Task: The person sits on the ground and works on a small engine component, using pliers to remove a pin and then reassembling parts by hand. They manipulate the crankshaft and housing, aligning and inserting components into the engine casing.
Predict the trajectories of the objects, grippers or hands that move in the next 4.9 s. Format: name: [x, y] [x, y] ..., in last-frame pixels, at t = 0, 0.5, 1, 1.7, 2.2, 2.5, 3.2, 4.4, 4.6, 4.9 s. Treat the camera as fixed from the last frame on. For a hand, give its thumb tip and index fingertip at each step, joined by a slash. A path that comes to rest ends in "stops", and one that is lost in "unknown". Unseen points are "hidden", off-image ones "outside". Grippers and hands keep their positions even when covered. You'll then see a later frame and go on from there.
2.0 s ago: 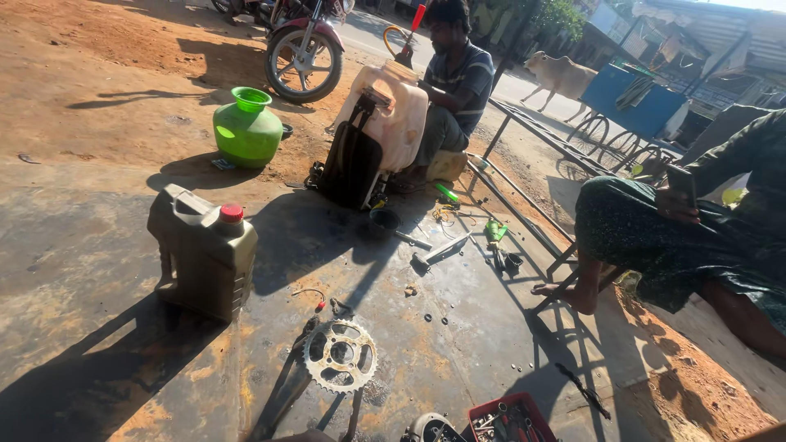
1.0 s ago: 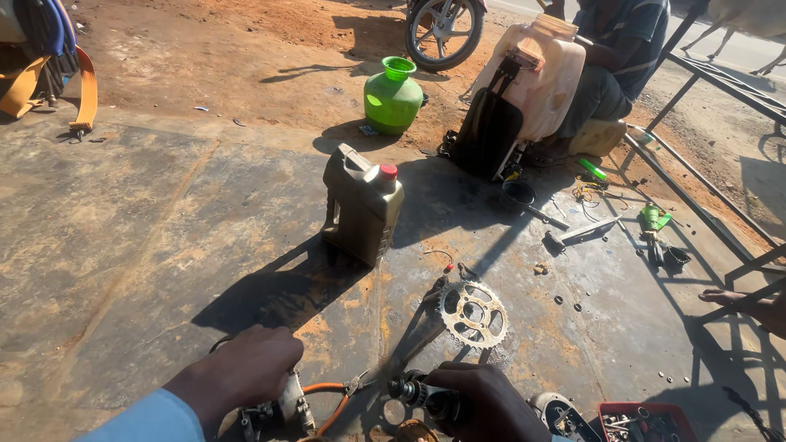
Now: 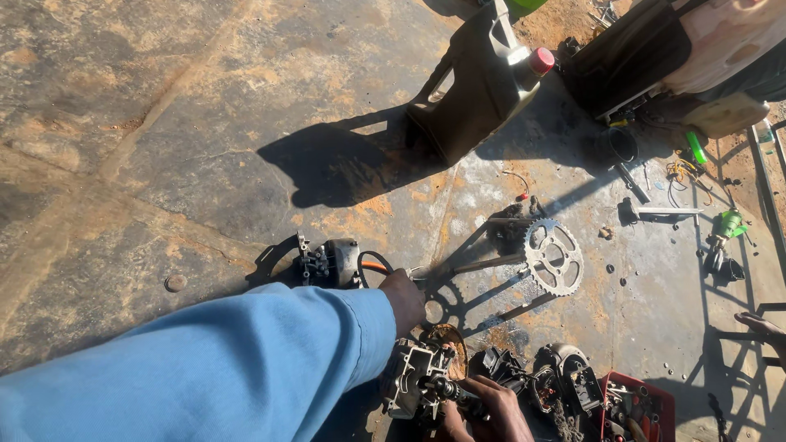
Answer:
black toothed rubber belt: [373, 264] [361, 272] [360, 271] [344, 279] [346, 290] [360, 333] hidden hidden hidden hidden
steel crankshaft with gear: [445, 389] [433, 393] [432, 402] [429, 405] [424, 408] [437, 406] [445, 397] [443, 386] [446, 381] [446, 380]
left hand: [402, 323]/[407, 319] [387, 333]/[393, 326] [384, 335]/[390, 328] [369, 345]/[374, 335] [373, 361]/[378, 348] [413, 423]/[414, 397] [418, 399]/[416, 395] [420, 388]/[413, 381] [424, 381]/[418, 378] [427, 378]/[423, 372]
right hand: [447, 395]/[460, 372] [447, 412]/[436, 381] [441, 426]/[430, 390] [438, 427]/[430, 393] [437, 433]/[426, 396] [432, 426]/[427, 389] [438, 422]/[439, 369] [437, 397]/[438, 371] stops

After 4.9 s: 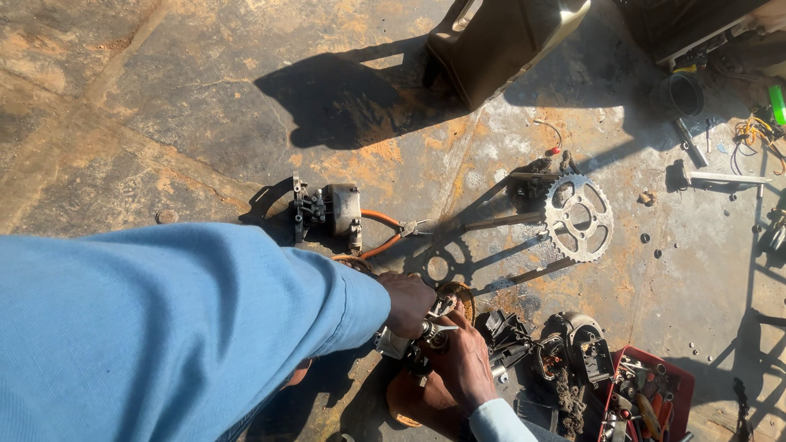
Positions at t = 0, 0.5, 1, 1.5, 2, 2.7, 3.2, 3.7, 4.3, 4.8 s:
black toothed rubber belt: hidden hidden hidden hidden hidden [327, 307] [343, 307] [363, 293] [378, 271] [380, 286]
steel crankshaft with gear: [435, 334] [431, 335] [430, 340] [428, 344] [428, 358] [406, 358] [421, 358] [442, 337] [453, 328] [453, 340]
aluminium engine casing: [411, 327] [406, 332] [411, 340] [411, 349] [446, 345] [429, 306] [448, 301] [471, 286] [482, 314] [481, 354]
left hand: [412, 330]/[408, 323] [410, 334]/[407, 324] [398, 335]/[398, 327] [394, 335]/[396, 329] [404, 362]/[400, 344] [378, 368]/[376, 350] [404, 373]/[407, 341] [421, 344]/[423, 331] [436, 323]/[442, 319] [434, 342]/[439, 330]
right hand: [423, 347]/[427, 324] [421, 351]/[419, 323] [419, 355]/[418, 328] [420, 362]/[418, 335] [426, 368]/[432, 342] [422, 363]/[434, 336] [433, 367]/[447, 334] [444, 361]/[461, 321] [443, 341]/[464, 308] [454, 361]/[459, 311]

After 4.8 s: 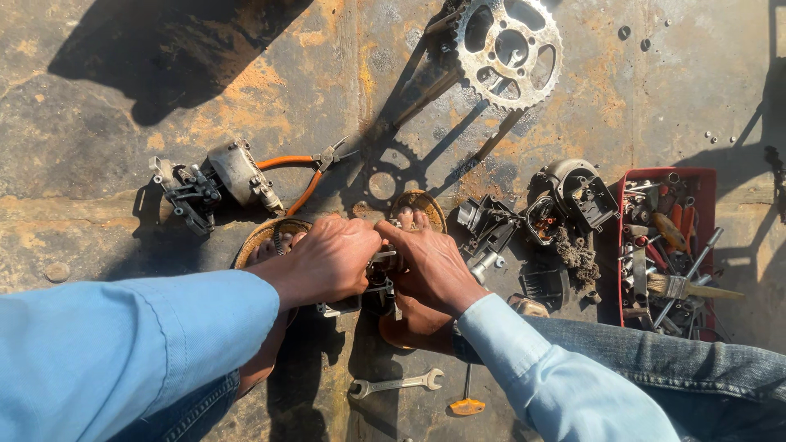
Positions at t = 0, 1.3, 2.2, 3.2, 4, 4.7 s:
black toothed rubber belt: [280, 239] [293, 250] [293, 249] [300, 244] [299, 244] [288, 248]
steel crankshaft with gear: [384, 257] [383, 254] [384, 258] [387, 267] [385, 264] [377, 275]
right hand: [396, 275]/[380, 224] [392, 268]/[376, 218] [391, 276]/[377, 226] [392, 277]/[378, 237] [398, 289]/[382, 239] [384, 305]/[384, 261]

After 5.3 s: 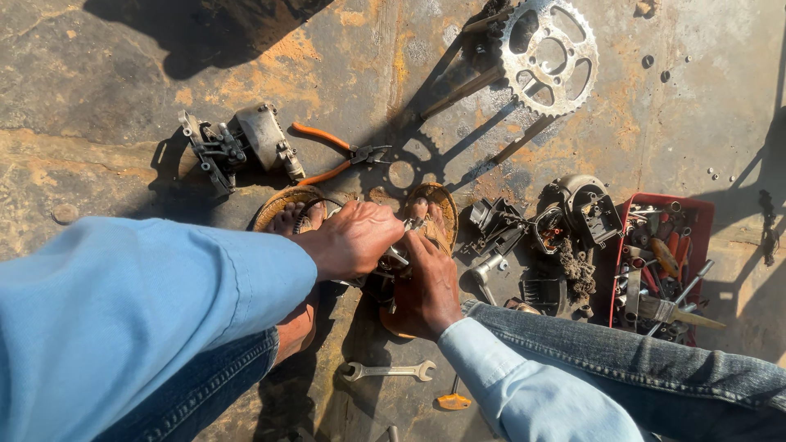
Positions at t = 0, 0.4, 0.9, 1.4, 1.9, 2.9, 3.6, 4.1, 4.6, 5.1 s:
black toothed rubber belt: [314, 210] [311, 215] [310, 217] [309, 216] [313, 208] hidden hidden hidden [453, 219] hidden
steel crankshaft with gear: [394, 258] [395, 261] [396, 261] [398, 263] [399, 258] [376, 246] [397, 266] [392, 262] hidden hidden
aluminium engine casing: [379, 266] [379, 269] [378, 265] [381, 267] [382, 268] [354, 249] [364, 271] [363, 279] [355, 250] [345, 240]
left hand: [384, 245]/[390, 241] [380, 248]/[387, 243] [380, 252]/[389, 241] [378, 252]/[383, 244] [387, 246]/[393, 239] [321, 233]/[327, 228] [398, 250]/[407, 251] [378, 252]/[396, 233] [415, 245]/[440, 198] [374, 263]/[374, 253]
right hand: [391, 288]/[398, 244] [392, 282]/[391, 234] [396, 276]/[390, 230] [394, 277]/[387, 231] [395, 273]/[390, 226] [386, 270]/[387, 250] [388, 275]/[385, 250] [381, 274]/[377, 241] [384, 278]/[393, 243] [385, 281]/[381, 257]

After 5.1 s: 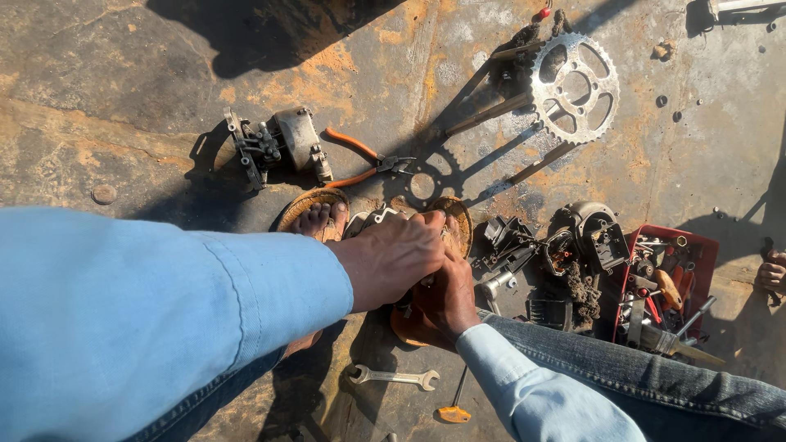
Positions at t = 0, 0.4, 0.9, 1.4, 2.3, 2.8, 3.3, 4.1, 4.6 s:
black toothed rubber belt: hidden hidden hidden [452, 266] [451, 247] [456, 265] [458, 260] [455, 273] [408, 298]
aluminium engine casing: [379, 239] [381, 238] [414, 280] [414, 283] [397, 279] [412, 288] [404, 275] [393, 256] [399, 263]
left hand: [409, 262]/[409, 253] [406, 274]/[406, 241] [424, 267]/[426, 255] [421, 264]/[437, 258] [429, 259]/[435, 254] [439, 260]/[446, 251] [439, 258]/[443, 246] [422, 269]/[433, 259] [403, 263]/[427, 250]
right hand: [414, 282]/[413, 259] [417, 284]/[411, 256] [417, 288]/[413, 258] [418, 276]/[413, 253] [416, 281]/[412, 256] [408, 279]/[415, 244] [405, 283]/[411, 241] [408, 291]/[409, 259] [407, 285]/[407, 250]

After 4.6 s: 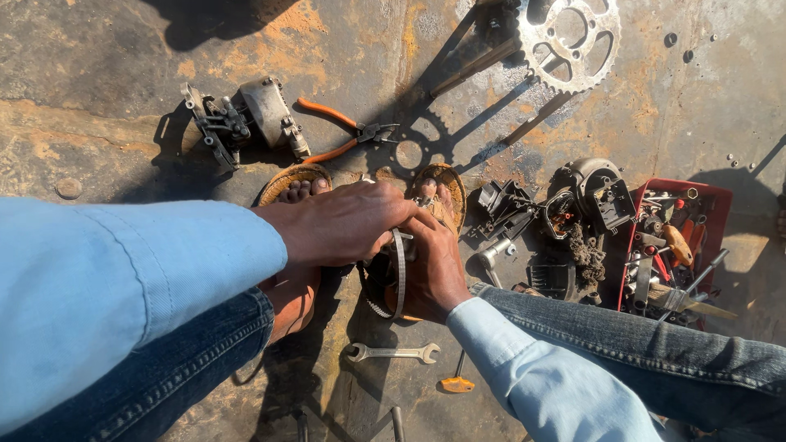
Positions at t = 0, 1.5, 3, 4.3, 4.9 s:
black toothed rubber belt: [389, 273] [405, 253] [380, 235] hidden hidden
aluminium engine casing: [379, 236] [382, 223] [378, 225] [379, 224] [379, 219]
left hand: [382, 235]/[407, 219] [353, 265]/[403, 212] [372, 244]/[393, 206] [378, 228]/[388, 217] [387, 244]/[391, 236]

